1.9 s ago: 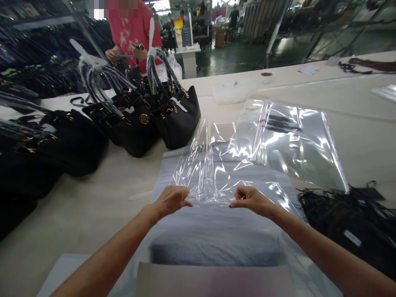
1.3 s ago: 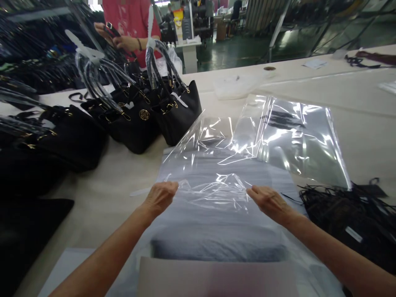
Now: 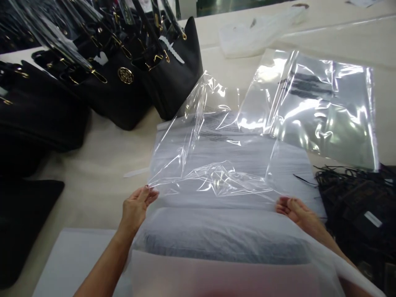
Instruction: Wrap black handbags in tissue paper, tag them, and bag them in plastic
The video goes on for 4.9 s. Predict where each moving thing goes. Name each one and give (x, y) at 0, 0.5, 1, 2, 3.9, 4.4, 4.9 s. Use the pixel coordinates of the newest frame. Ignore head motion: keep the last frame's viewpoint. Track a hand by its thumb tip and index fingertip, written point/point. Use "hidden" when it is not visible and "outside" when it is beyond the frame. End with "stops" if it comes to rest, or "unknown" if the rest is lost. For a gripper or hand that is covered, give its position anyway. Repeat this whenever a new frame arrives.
clear plastic bag: (213, 148) (215, 161) (212, 163) (212, 169) (221, 199) (221, 288) hidden
tissue-wrapped black handbag: (223, 254) (223, 254) (225, 294) outside (223, 256) hidden hidden
left hand: (151, 187)/(153, 190) (159, 215)/(150, 233) (137, 237)/(141, 229) (144, 264)/(146, 232) (154, 258)/(160, 256) unknown

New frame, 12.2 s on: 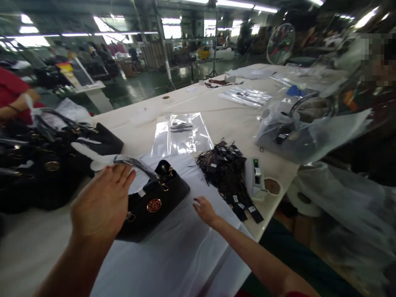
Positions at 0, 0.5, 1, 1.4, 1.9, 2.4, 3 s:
white tissue paper sheet: (179, 247) (182, 246) (189, 245) (179, 257) (179, 261) (149, 262) (113, 214)
right hand: (192, 203)/(190, 200) (228, 219)/(223, 216) (276, 197)/(270, 187) (231, 220)/(239, 227) (197, 282)/(193, 274) (161, 230)/(167, 223) (148, 174)/(148, 175)

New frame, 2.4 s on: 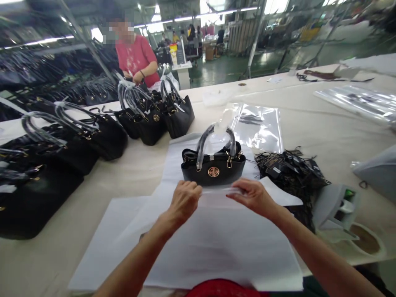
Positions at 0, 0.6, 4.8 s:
black handbag with gold emblem: (213, 169) (213, 169) (205, 211)
white tissue paper sheet: (213, 210) (205, 163) (203, 241)
left hand: (198, 192)/(197, 197) (214, 171)/(221, 160) (214, 220)/(219, 206)
right hand: (228, 195)/(231, 193) (229, 147)/(228, 148) (214, 215)/(212, 209)

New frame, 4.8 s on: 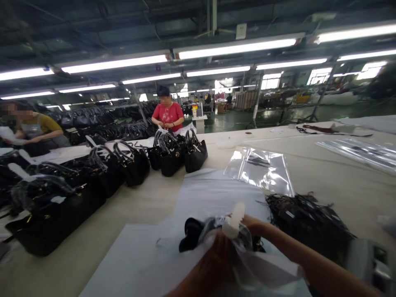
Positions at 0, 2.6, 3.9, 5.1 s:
white tissue paper sheet: (217, 264) (210, 263) (203, 261) (222, 257)
left hand: (225, 254)/(231, 238) (216, 261)/(224, 248) (209, 257)/(220, 248) (211, 263)/(223, 251)

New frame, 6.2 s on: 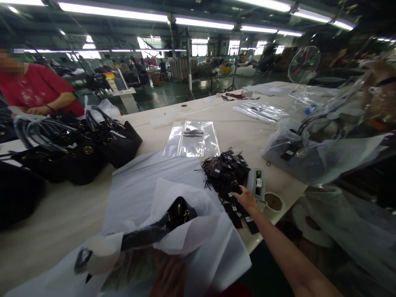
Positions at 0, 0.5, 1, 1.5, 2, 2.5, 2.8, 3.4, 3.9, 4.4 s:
white tissue paper sheet: (161, 252) (140, 272) stops
black hang tag with string: (236, 191) (238, 244) outside outside outside outside outside (138, 281) (144, 285) (129, 266)
left hand: (176, 277)/(188, 269) (216, 250)/(226, 246) (209, 276)/(214, 263) (193, 276)/(198, 266) (177, 274)/(176, 273) outside outside/(125, 270) outside/(120, 286) (119, 255)/(121, 261) (110, 260)/(110, 263)
right hand: (235, 192)/(238, 186) (234, 252)/(235, 233) outside/(228, 296) outside outside outside outside (123, 260)/(127, 266) (132, 248)/(128, 256) (130, 254)/(131, 256)

